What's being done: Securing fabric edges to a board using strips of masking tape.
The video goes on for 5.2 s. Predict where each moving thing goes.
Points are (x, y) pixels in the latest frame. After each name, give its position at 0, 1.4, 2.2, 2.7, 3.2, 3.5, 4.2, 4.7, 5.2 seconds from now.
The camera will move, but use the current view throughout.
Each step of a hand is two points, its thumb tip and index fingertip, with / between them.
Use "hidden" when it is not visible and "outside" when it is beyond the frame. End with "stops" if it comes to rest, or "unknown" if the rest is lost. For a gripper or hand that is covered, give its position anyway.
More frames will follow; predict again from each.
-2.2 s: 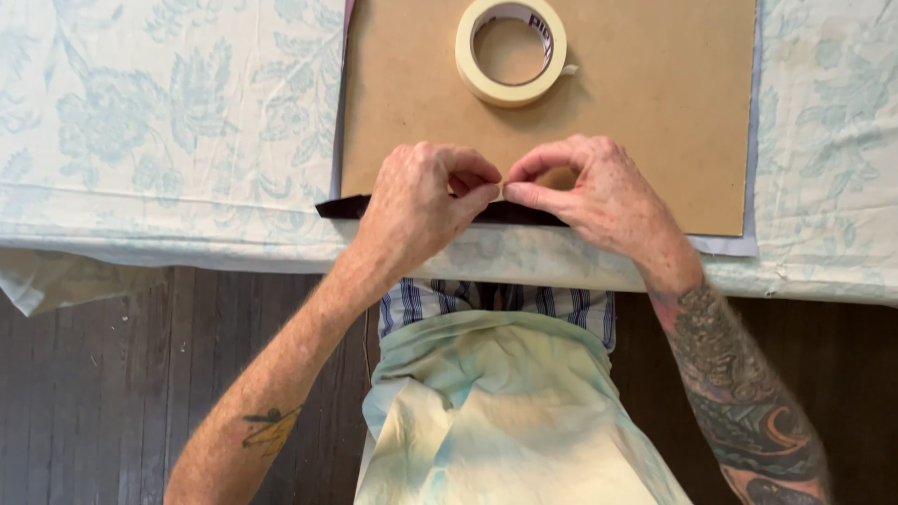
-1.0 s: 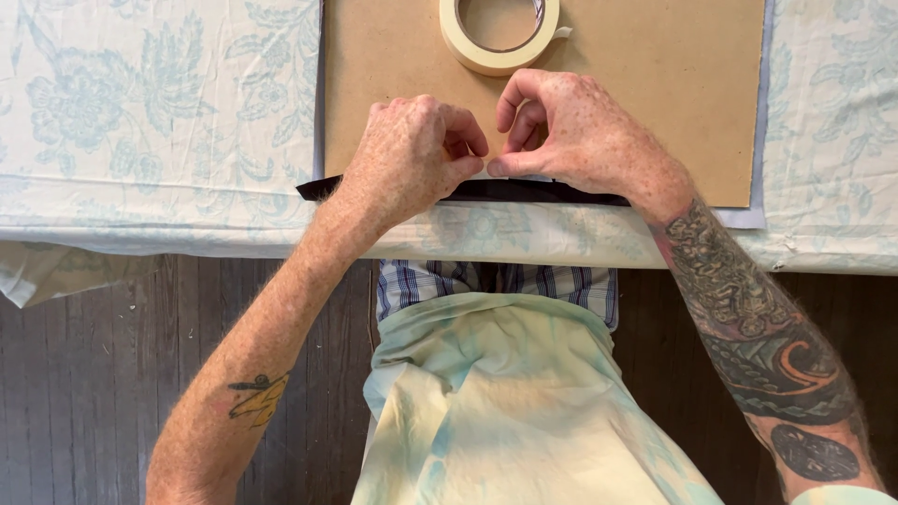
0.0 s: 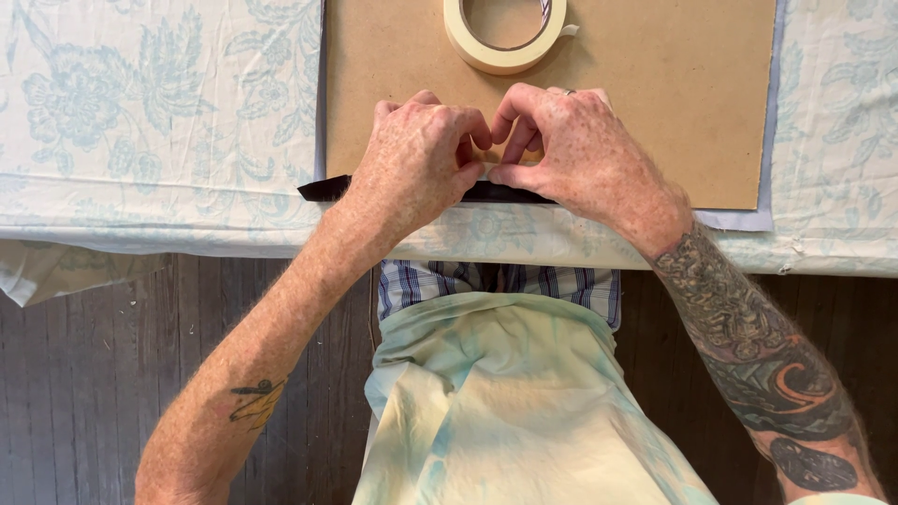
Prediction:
left hand: (484, 164)/(479, 153) (480, 170)/(476, 169) (466, 167)/(469, 168) (460, 160)/(466, 166) (456, 158)/(466, 166) (457, 158)/(467, 164) (474, 163)/(466, 153) (462, 175)/(459, 155) (481, 162)/(458, 132)
right hand: (488, 175)/(503, 146) (494, 176)/(505, 173) (492, 177)/(514, 172) (492, 171)/(520, 171) (492, 169)/(518, 168) (484, 173)/(515, 170) (493, 179)/(515, 162) (512, 174)/(523, 157) (515, 163)/(521, 151)

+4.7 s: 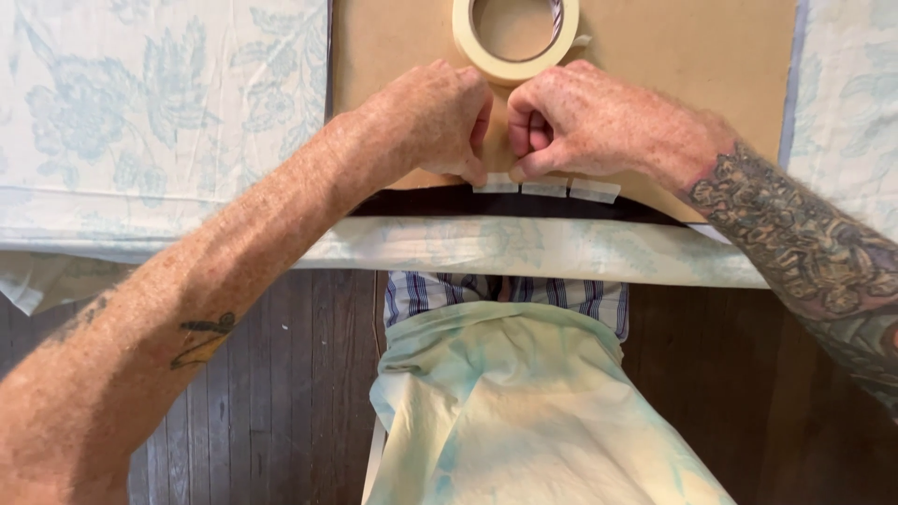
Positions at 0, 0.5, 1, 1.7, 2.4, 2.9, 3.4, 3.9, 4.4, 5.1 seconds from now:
roll of masking tape: (515, 28) (515, 28) (515, 28) (515, 28) (515, 28) (515, 28) (517, 33) (526, 32) (516, 4) (514, 20)
black fabric: (514, 205) (514, 205) (514, 205) (514, 205) (514, 205) (514, 205) (514, 205) (514, 205) (514, 205) (463, 192)
strip of masking tape: hidden hidden hidden hidden hidden hidden hidden (601, 70) (553, 192) (478, 168)
left hand: (470, 178)/(467, 158) (489, 166)/(466, 135) (509, 247)/(493, 172) (533, 268)/(520, 202) (525, 248)/(516, 194) (527, 119)/(554, 43) (547, 90)/(578, 72) (594, 71)/(589, 73) (558, 71)/outside (366, 209)/(354, 199)
right hand: (521, 179)/(533, 162) (524, 167)/(531, 156) (543, 217)/(509, 171) (591, 223)/(579, 203) (613, 173)/(603, 153) (584, 84)/(604, 13) (614, 96)/(618, 62) (603, 80)/(612, 81) (536, 205)/(532, 174) (486, 167)/(489, 159)

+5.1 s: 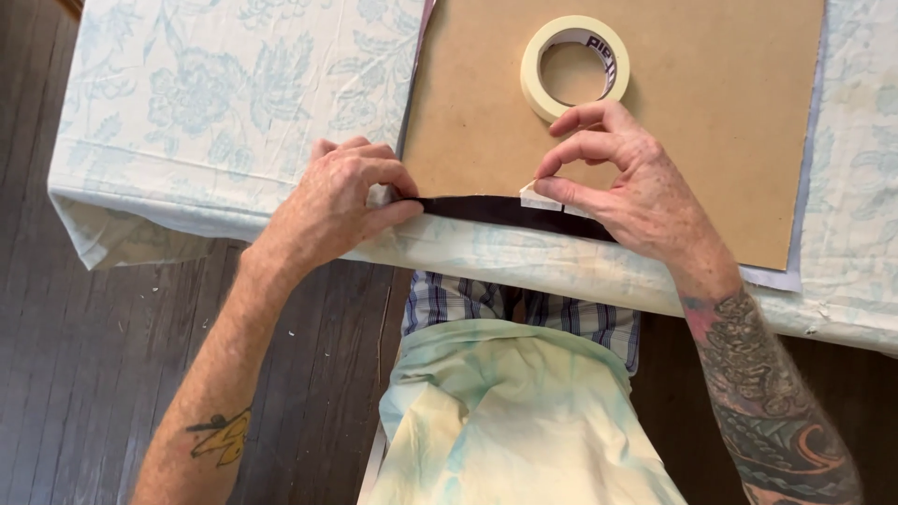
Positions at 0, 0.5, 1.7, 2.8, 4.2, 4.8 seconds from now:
black fabric: (505, 212) (508, 211) (504, 214) (442, 202) (513, 217) (514, 218)
strip of masking tape: (530, 187) (511, 184) (515, 175) (442, 143) (501, 201) (502, 196)
left hand: (420, 214)/(410, 204) (409, 195)/(407, 188) (374, 209)/(388, 210) (407, 202)/(403, 182) (405, 189)/(395, 192) (403, 190)/(391, 193)
right hand: (537, 186)/(540, 180) (511, 194)/(512, 182) (502, 197)/(514, 173) (443, 192)/(444, 138) (490, 194)/(503, 174) (493, 195)/(506, 173)

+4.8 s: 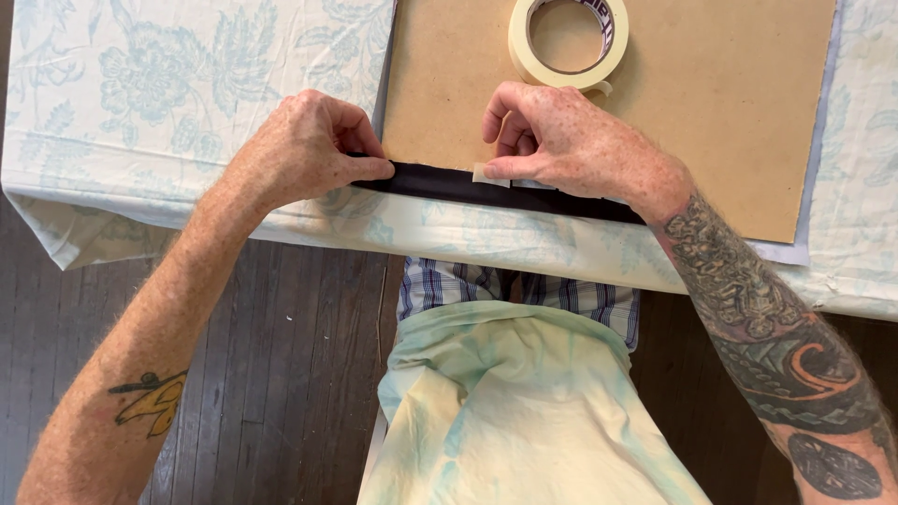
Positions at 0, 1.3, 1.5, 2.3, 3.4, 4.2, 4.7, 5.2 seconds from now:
black fabric: (505, 196) (492, 196) (495, 196) (509, 195) (510, 196) (507, 195) (509, 197) (528, 196)
left hand: (385, 171)/(372, 174) (382, 169)/(373, 175) (383, 170)/(372, 176) (473, 185)/(465, 166) (471, 171)/(461, 172) (469, 174)/(456, 169) (461, 178)/(448, 163) (468, 183)/(429, 169)
right hand: (480, 173)/(494, 149) (485, 185)/(494, 155) (496, 183)/(500, 152) (490, 178)/(497, 154) (487, 176)/(515, 179) (488, 178)/(517, 177) (496, 182)/(516, 180) (501, 177)/(524, 162)

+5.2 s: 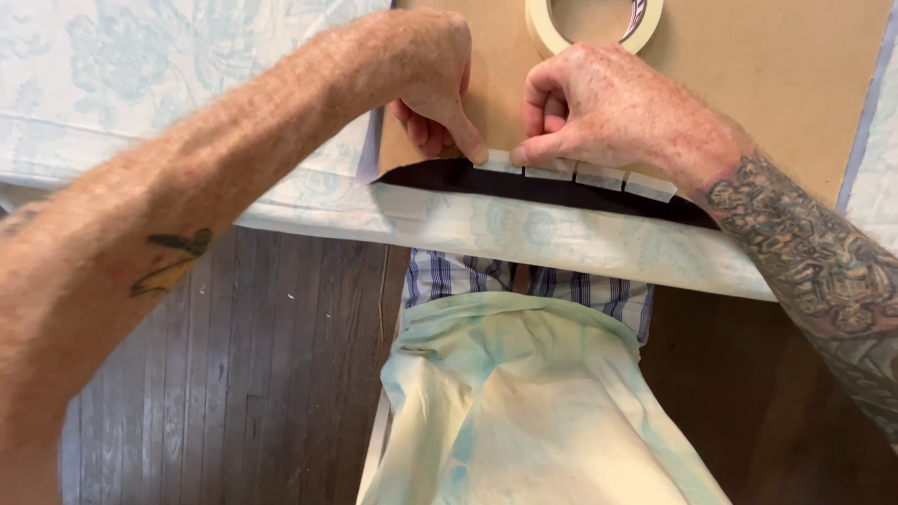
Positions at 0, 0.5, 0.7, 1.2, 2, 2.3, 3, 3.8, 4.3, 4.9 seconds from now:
roll of masking tape: (593, 14) (593, 14) (593, 14) (593, 14) (608, 4) (648, 13) outside outside stops
black fabric: (533, 189) (533, 189) (533, 189) (533, 189) (533, 189) (533, 189) (533, 189) (533, 189) (515, 177) (504, 174)
strip of masking tape: hidden hidden hidden hidden hidden (699, 89) (684, 114) (609, 159) (494, 144) (453, 126)
left hand: (480, 168)/(438, 153) (508, 162)/(430, 135) (482, 149)/(438, 135) (478, 148)/(441, 118) (633, 85)/(662, 63) (673, 88)/(684, 79) (695, 6)/outside (373, 207)/(381, 137) (386, 165)/(391, 161) (380, 156)/(375, 144)
right hand: (517, 162)/(543, 146) (548, 135)/(551, 130) (598, 126)/(605, 110) (549, 175)/(531, 146) (678, 106)/(697, 69) (684, 98)/(711, 67) (687, 112)/(701, 98) (588, 172)/(587, 103) (502, 147)/(505, 135) (463, 135)/(472, 122)

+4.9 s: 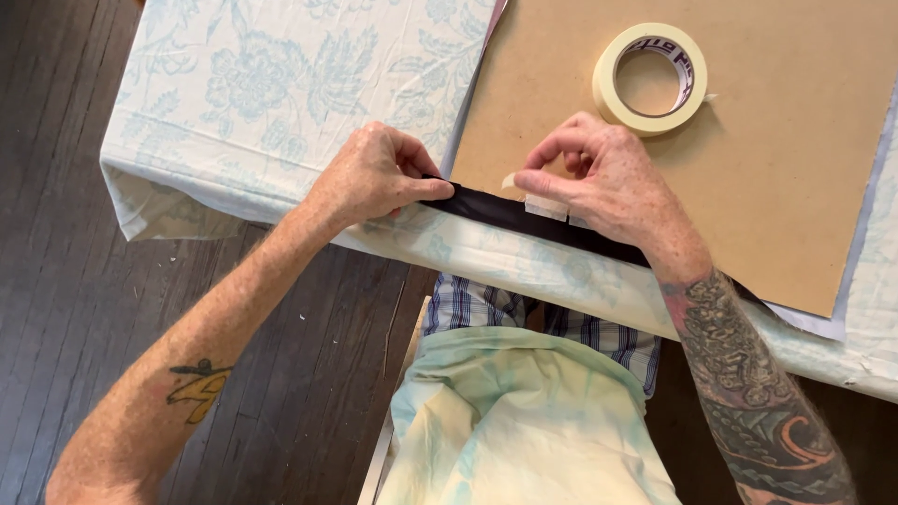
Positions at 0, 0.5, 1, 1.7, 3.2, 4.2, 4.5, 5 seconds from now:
strip of masking tape: (511, 180) (496, 192) (502, 187) (508, 190) (511, 191) (506, 193) stops
left hand: (441, 196)/(437, 185) (439, 198)/(435, 185) (439, 203)/(437, 185) (429, 202)/(428, 204) (428, 201)/(437, 208) (430, 189)/(414, 196) stops
right hand: (519, 188)/(527, 179) (502, 196)/(508, 192) (506, 189)/(509, 187) (513, 191)/(515, 191) (513, 193)/(515, 193) (509, 196)/(510, 192) (508, 195)/(509, 192) (500, 187)/(511, 189)

